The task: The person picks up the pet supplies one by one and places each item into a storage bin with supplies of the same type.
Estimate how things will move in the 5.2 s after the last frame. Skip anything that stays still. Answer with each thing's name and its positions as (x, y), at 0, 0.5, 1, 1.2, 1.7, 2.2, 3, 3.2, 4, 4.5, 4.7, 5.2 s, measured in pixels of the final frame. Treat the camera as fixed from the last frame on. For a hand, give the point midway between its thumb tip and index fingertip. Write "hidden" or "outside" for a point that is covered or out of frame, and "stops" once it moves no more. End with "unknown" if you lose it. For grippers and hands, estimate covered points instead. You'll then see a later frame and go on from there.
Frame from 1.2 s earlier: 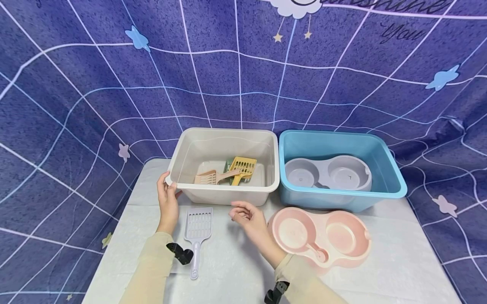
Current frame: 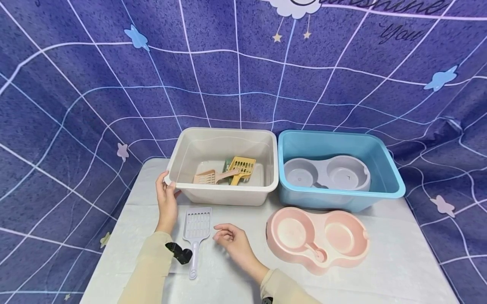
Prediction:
lavender litter scoop: (196, 239) (196, 239) (196, 239) (196, 239) (196, 239) (196, 239) (196, 240) (197, 242) (199, 245) (201, 244) (202, 244) (206, 244)
right hand: (210, 233) (202, 243) (199, 252) (197, 256) (195, 261) (192, 259) (190, 258) (190, 259) (194, 264) (197, 262) stops

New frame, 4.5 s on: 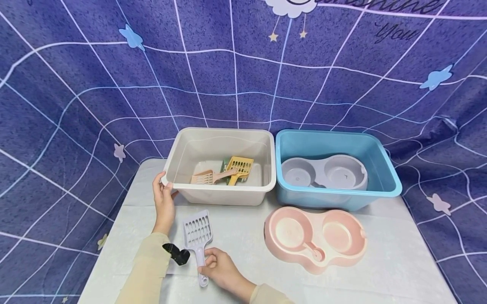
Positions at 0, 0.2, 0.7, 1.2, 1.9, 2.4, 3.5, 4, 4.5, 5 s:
lavender litter scoop: (199, 245) (199, 245) (203, 244) (207, 242) (211, 241) (212, 240) (221, 225) (222, 219) (228, 204) (231, 190)
right hand: (195, 263) (195, 263) (199, 262) (204, 259) (208, 259) (208, 260) (217, 246) (217, 240) (224, 224) (228, 209)

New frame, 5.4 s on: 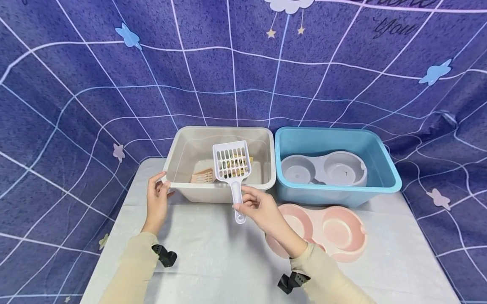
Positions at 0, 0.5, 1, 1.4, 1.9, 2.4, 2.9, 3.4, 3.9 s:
lavender litter scoop: (234, 179) (238, 167) (236, 159) (237, 156) (234, 158) (234, 168) stops
right hand: (231, 197) (235, 182) (233, 174) (234, 169) (233, 166) (238, 161) (243, 164) (252, 169) (265, 173)

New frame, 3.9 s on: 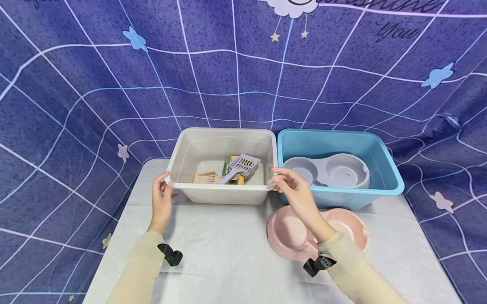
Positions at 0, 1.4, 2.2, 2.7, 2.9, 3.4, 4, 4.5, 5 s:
right hand: (268, 174) (309, 184) (336, 184) (353, 183) (360, 183) (377, 181) (391, 182) (399, 181) (407, 179)

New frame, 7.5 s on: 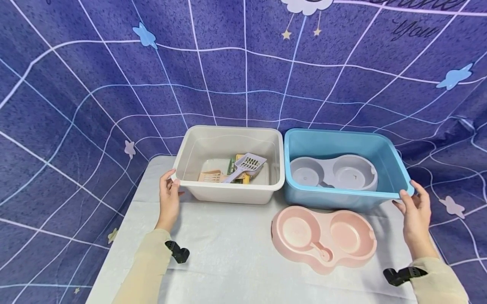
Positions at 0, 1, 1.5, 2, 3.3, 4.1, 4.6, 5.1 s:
left hand: (170, 175) (169, 174) (171, 182) (184, 197) (236, 213) (252, 217) (266, 220) (271, 222)

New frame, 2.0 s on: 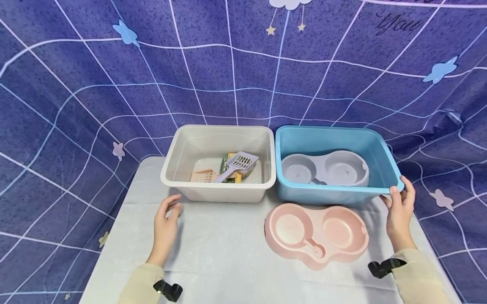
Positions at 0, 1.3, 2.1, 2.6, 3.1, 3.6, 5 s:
left hand: (174, 198) (228, 213) (244, 216) (259, 219) (263, 220) (264, 218) (270, 217)

